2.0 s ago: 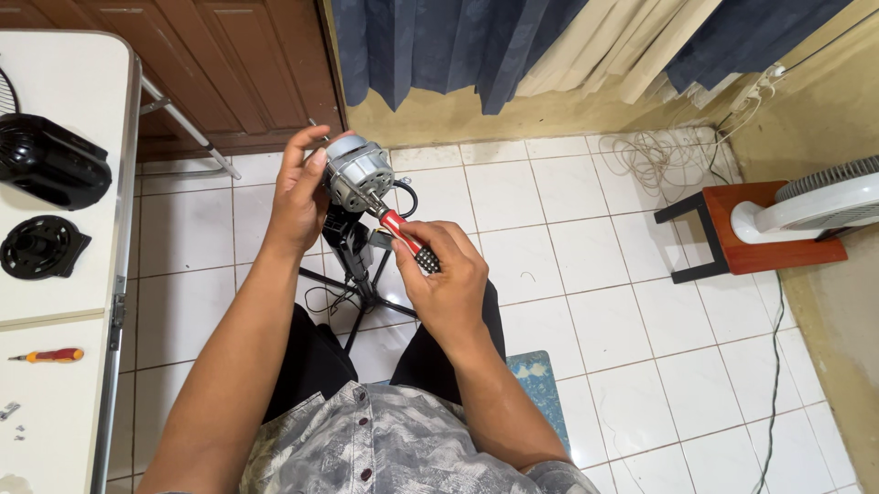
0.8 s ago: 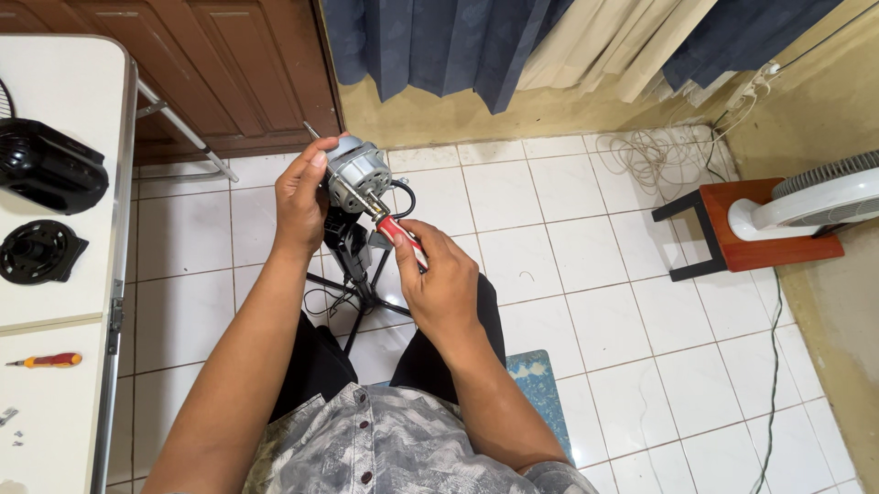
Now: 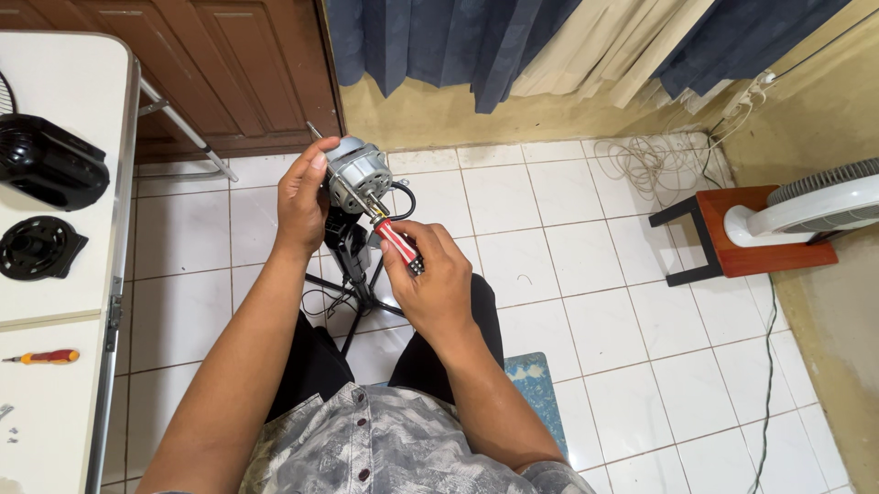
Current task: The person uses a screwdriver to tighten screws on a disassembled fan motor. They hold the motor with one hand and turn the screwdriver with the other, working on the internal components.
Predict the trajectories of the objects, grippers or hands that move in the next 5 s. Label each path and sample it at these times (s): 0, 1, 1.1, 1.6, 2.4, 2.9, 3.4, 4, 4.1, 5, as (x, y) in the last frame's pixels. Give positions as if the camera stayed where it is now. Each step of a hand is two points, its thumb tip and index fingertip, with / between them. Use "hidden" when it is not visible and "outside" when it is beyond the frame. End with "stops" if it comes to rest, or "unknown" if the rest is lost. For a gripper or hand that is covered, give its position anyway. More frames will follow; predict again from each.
red and white striped screwdriver: (385, 231) (382, 233) (381, 233) (380, 233) (377, 243) (380, 232) (380, 235) (367, 240) (366, 240) (408, 206)
left hand: (320, 158)/(340, 142) (321, 159)/(340, 140) (321, 157)/(340, 140) (321, 158)/(340, 141) (324, 165)/(338, 144) (317, 159)/(332, 140) (317, 159)/(334, 141) (320, 163)/(340, 145) (322, 163)/(343, 148) (337, 171)/(341, 148)
right hand: (385, 242)/(394, 224) (377, 255)/(391, 225) (376, 256)/(392, 225) (376, 259)/(391, 227) (370, 270)/(388, 234) (383, 253)/(387, 228) (380, 255)/(386, 230) (369, 261)/(376, 234) (366, 260)/(374, 232) (396, 224)/(416, 194)

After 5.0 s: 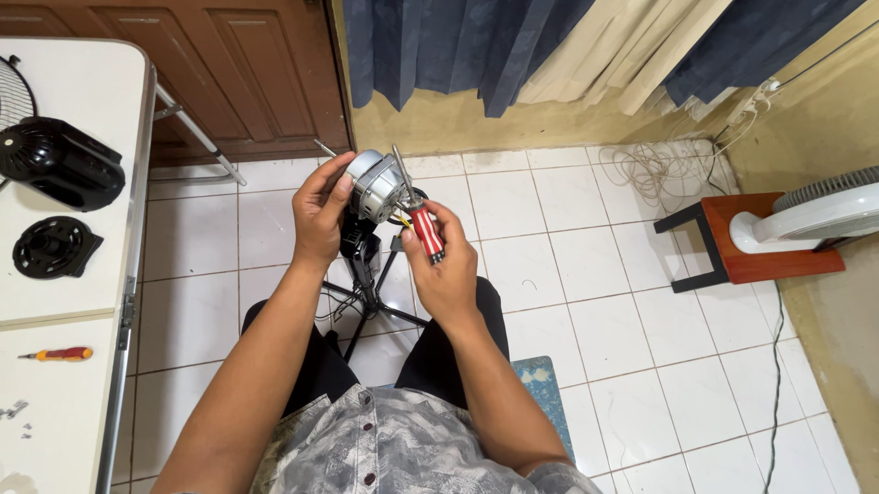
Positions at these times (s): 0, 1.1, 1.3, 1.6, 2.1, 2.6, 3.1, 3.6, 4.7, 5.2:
red and white striped screwdriver: (419, 214) (394, 183) (394, 183) (392, 184) (390, 183) (390, 183) (390, 184) (392, 194) (396, 184) (390, 186)
left hand: (349, 179)/(353, 157) (366, 182)/(367, 171) (365, 179)/(366, 171) (366, 179)/(364, 173) (367, 182)/(366, 173) (365, 180)/(365, 175) (365, 180)/(368, 174) (376, 196)/(371, 175) stops
right hand: (407, 232)/(426, 202) (389, 194)/(395, 178) (390, 193)/(394, 176) (388, 194)/(394, 178) (389, 193)/(394, 180) (387, 194)/(394, 182) (386, 195)/(395, 182) (387, 200)/(394, 185) stops

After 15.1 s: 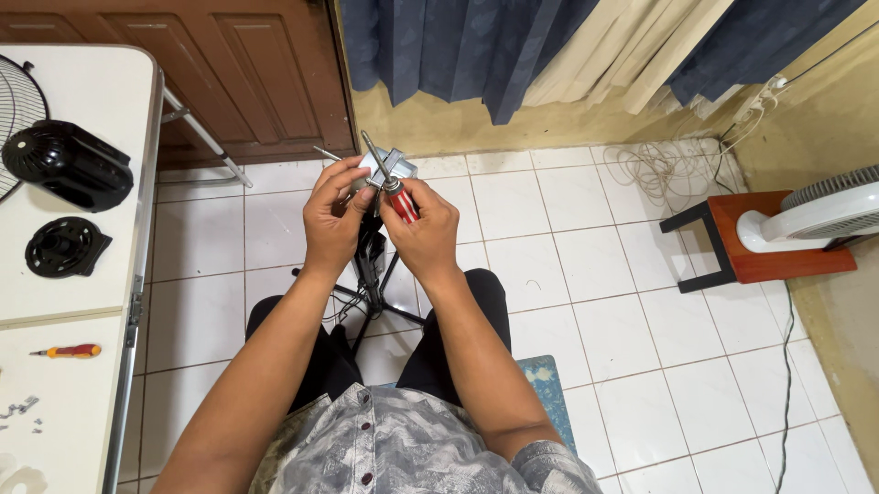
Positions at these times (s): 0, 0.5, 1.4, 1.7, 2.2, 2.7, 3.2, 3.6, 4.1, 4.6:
red and white striped screwdriver: (394, 191) (395, 191) (396, 193) (397, 194) (399, 193) (403, 193) (404, 193) (400, 189) (393, 185) (414, 217)
right hand: (383, 194)/(392, 186) (385, 193)/(395, 189) (383, 196)/(394, 192) (384, 197)/(395, 190) (384, 195)/(397, 189) (386, 191)/(397, 178) (386, 188)/(396, 178) (385, 188)/(393, 179) (384, 191)/(394, 178) (404, 229)/(415, 205)

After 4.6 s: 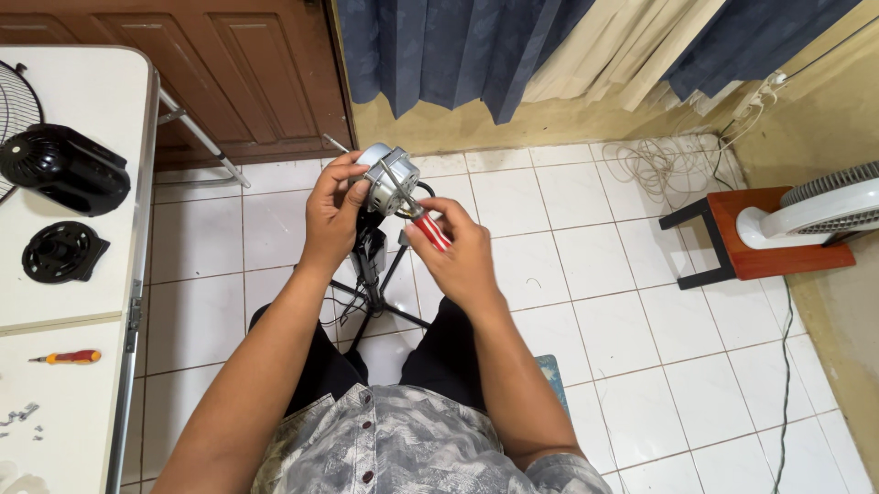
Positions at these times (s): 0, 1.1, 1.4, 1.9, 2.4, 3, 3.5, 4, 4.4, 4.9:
red and white striped screwdriver: (419, 218) (414, 236) (413, 235) (425, 231) (430, 213) (430, 209) (430, 212) (429, 215) (419, 211) (416, 207)
silver fan motor: (386, 178) (384, 181) (385, 181) (383, 182) (376, 174) (377, 170) (380, 173) (378, 174) (370, 174) (371, 168)
left hand: (366, 185)/(366, 170) (358, 182)/(361, 171) (360, 184)/(363, 172) (351, 174)/(360, 173) (348, 170)/(353, 163) (353, 169)/(357, 149) (356, 169)/(358, 165) (352, 178)/(356, 169) (339, 171)/(344, 165) (342, 163)/(344, 157)
right hand: (409, 231)/(420, 207) (414, 259)/(419, 219) (416, 256)/(418, 217) (422, 236)/(439, 239) (433, 223)/(442, 215) (433, 222)/(437, 214) (424, 234)/(439, 199) (425, 227)/(433, 209) (427, 232)/(421, 201) (423, 209)/(427, 214)

